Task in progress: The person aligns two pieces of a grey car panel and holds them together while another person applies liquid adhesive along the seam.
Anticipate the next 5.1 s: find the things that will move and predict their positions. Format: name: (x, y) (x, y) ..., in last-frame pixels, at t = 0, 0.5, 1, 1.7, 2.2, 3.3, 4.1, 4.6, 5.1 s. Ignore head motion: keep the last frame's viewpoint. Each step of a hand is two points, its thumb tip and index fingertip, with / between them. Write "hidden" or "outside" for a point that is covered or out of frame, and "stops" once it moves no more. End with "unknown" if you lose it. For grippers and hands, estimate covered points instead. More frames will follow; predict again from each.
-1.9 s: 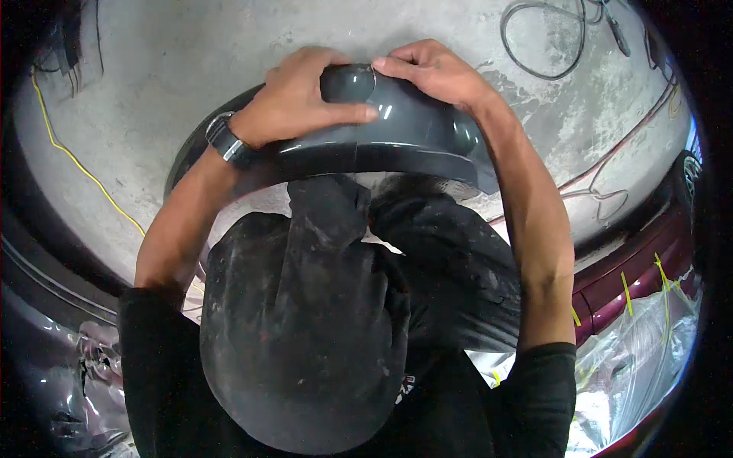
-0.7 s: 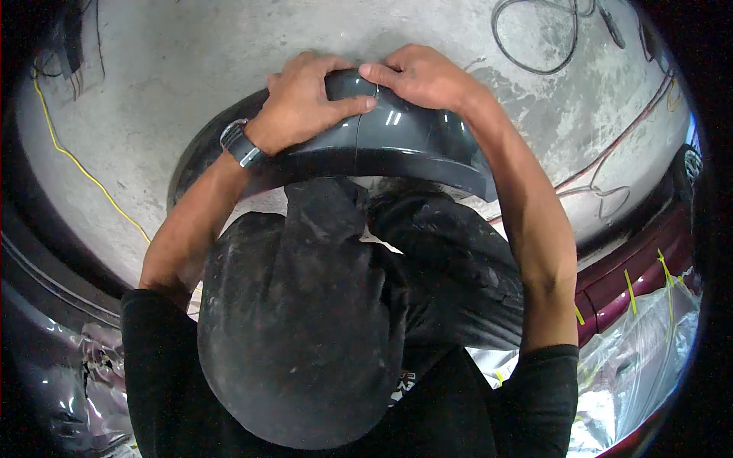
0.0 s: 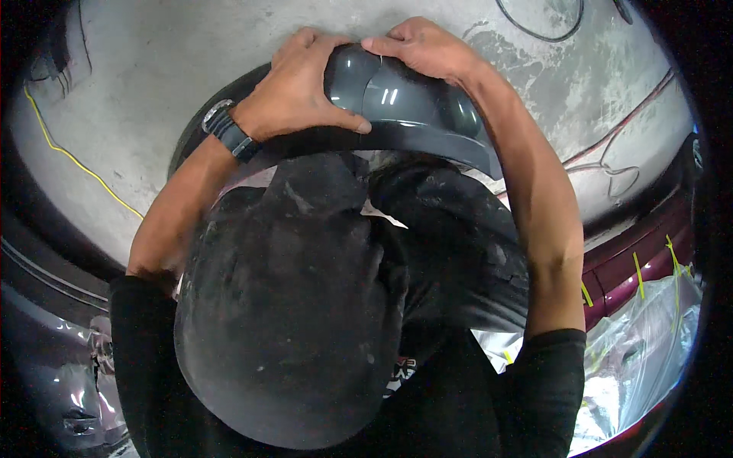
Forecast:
cracked grey curved car fender panel: (366, 103) (367, 100) (366, 102) (361, 103) (359, 101) (344, 89) stops
left hand: (358, 121)/(347, 41) (365, 113)/(348, 40) (372, 81)/(358, 41) (389, 43)/(377, 55) (387, 44)/(375, 52) (354, 63)/(347, 39) (346, 73)/(345, 46) (363, 74)/(358, 42) (361, 71)/(355, 39)
right hand: (361, 48)/(383, 63) (364, 43)/(382, 59) (377, 23)/(382, 29) (463, 30)/(467, 27) (507, 131)/(527, 144) (503, 111)/(523, 120) (503, 113)/(522, 115) (504, 110)/(524, 116) (504, 107)/(523, 109)

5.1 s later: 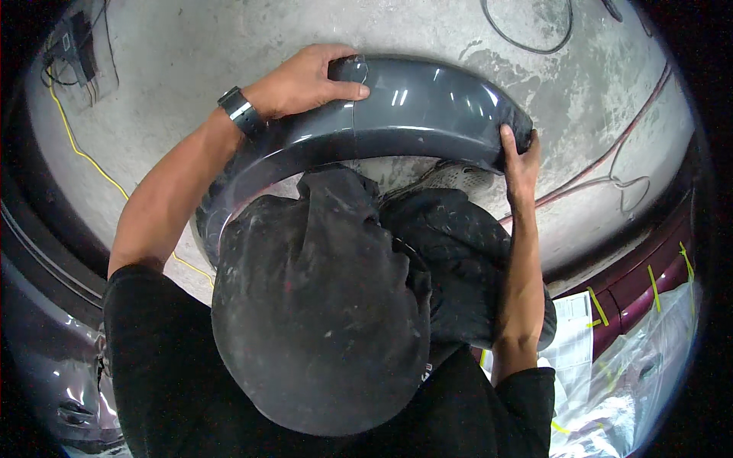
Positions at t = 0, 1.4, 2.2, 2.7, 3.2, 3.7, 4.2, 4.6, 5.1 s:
left hand: (364, 94)/(359, 64) (333, 147)/(335, 46) (348, 153)/(341, 51) (360, 163)/(335, 60) (355, 157)/(329, 57) (349, 158)/(326, 60) (345, 161)/(326, 56) (345, 161)/(329, 58) (353, 159)/(335, 62)
right hand: (506, 123)/(527, 125) (498, 118)/(519, 130) (498, 120)/(511, 136) (498, 121)/(512, 130) (499, 125)/(521, 131) (370, 163)/(364, 161) (357, 157)/(349, 157) (355, 161)/(354, 151) (366, 157)/(359, 163)

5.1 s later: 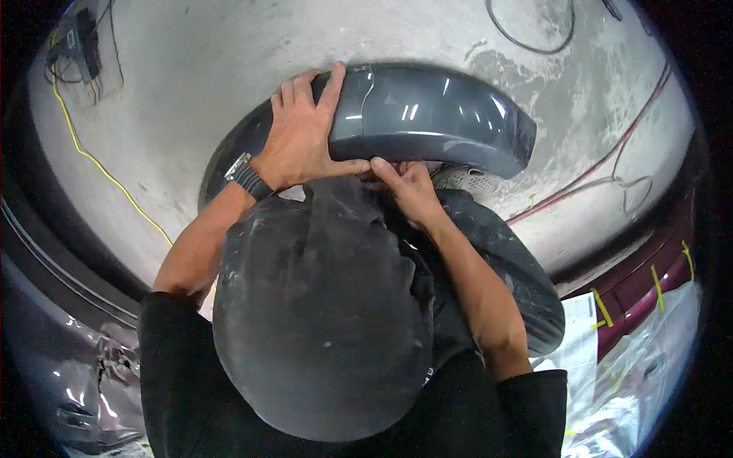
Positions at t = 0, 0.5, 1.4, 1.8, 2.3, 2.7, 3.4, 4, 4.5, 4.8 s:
left hand: (359, 161)/(339, 64) (366, 151)/(353, 60) (358, 158)/(357, 76) (358, 158)/(356, 75) (359, 157)/(361, 78) (360, 157)/(361, 79) (359, 158)/(358, 75) (359, 157)/(360, 78) (361, 140)/(332, 65) (366, 94)/(339, 86)
right hand: (372, 159)/(364, 165) (402, 45)/(431, 59) (362, 73)/(404, 74) (362, 71)/(401, 72) (370, 66)/(392, 73) (376, 69)/(391, 74) (368, 65)/(367, 70) (364, 67)/(364, 72) (362, 66)/(367, 67) (366, 67)/(372, 67)

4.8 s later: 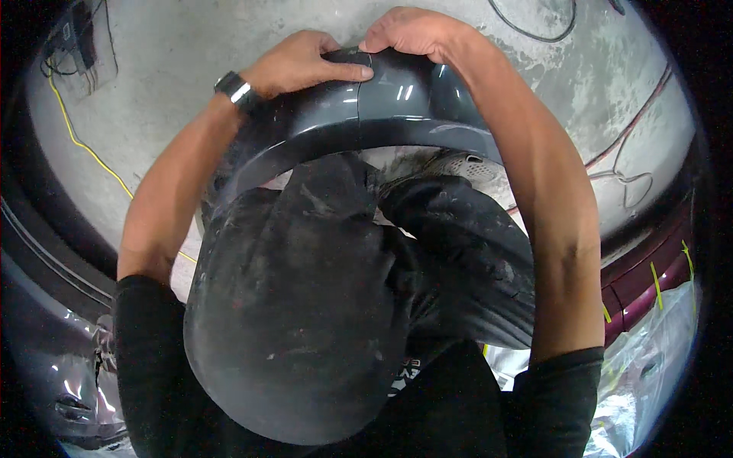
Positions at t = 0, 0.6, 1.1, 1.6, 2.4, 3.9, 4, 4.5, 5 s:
cracked grey curved car fender panel: (359, 103) (356, 103) (361, 104) (359, 106) (355, 107) (271, 72) (249, 84) (392, 55) (410, 45)
left hand: (361, 76)/(335, 69) (363, 77)/(347, 74) (371, 79)/(351, 73) (370, 79)/(351, 74) (359, 69)/(358, 71) outside/(239, 6) (122, 8)/(165, 11) outside/(396, 6) outside
right hand: (362, 49)/(369, 50) (359, 45)/(362, 48) (538, 109)/(541, 134) (519, 122)/(513, 131) (523, 126)/(523, 132) (584, 26)/(556, 13) (608, 12)/outside (619, 35)/(583, 14) (599, 39)/(580, 35)

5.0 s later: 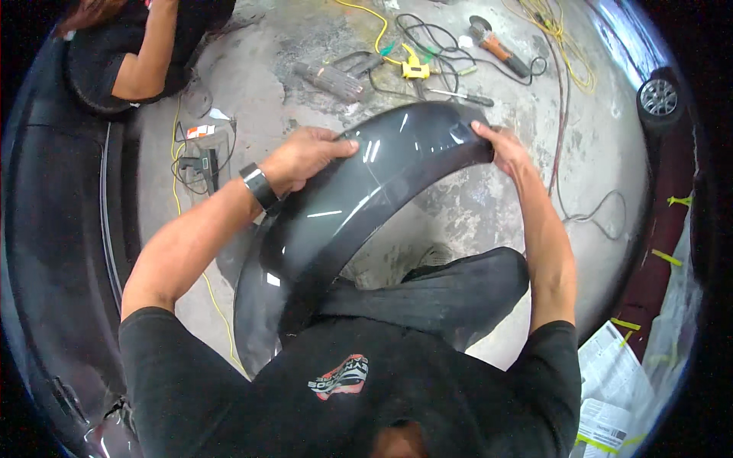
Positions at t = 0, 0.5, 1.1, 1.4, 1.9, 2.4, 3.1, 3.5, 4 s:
cracked grey curved car fender panel: (369, 181) (341, 209) (339, 201) (341, 198) (341, 195) (338, 197) (341, 194) (340, 197) (336, 201)
left hand: (356, 142)/(353, 148) (318, 157)/(327, 166) (321, 145)/(328, 154) (314, 138)/(322, 150) (306, 129)/(313, 139) (311, 140)/(307, 152) (303, 146)/(308, 141) (297, 185)/(289, 180) (295, 191)/(282, 189)
right hand: (474, 121)/(472, 129) (445, 107)/(449, 121) (447, 104)/(456, 120) (447, 104)/(456, 119) (456, 103)/(466, 120) (445, 102)/(456, 120) (451, 100)/(464, 119) (450, 103)/(463, 122) (444, 106)/(460, 125)

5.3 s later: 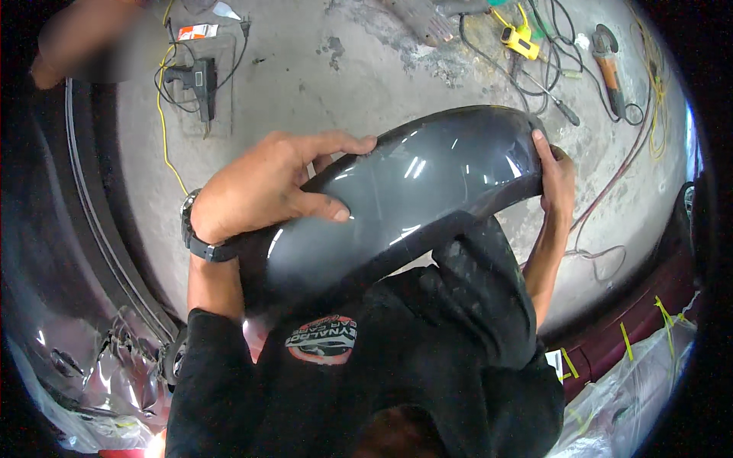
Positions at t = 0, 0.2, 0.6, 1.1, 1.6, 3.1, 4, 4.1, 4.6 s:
left hand: (344, 218)/(372, 139) (340, 218)/(365, 144) (345, 222)/(358, 142) (344, 216)/(358, 137) (339, 214)/(318, 176) (348, 218)/(331, 196) (350, 219)/(329, 183) (353, 217)/(331, 180) (354, 219)/(332, 191)

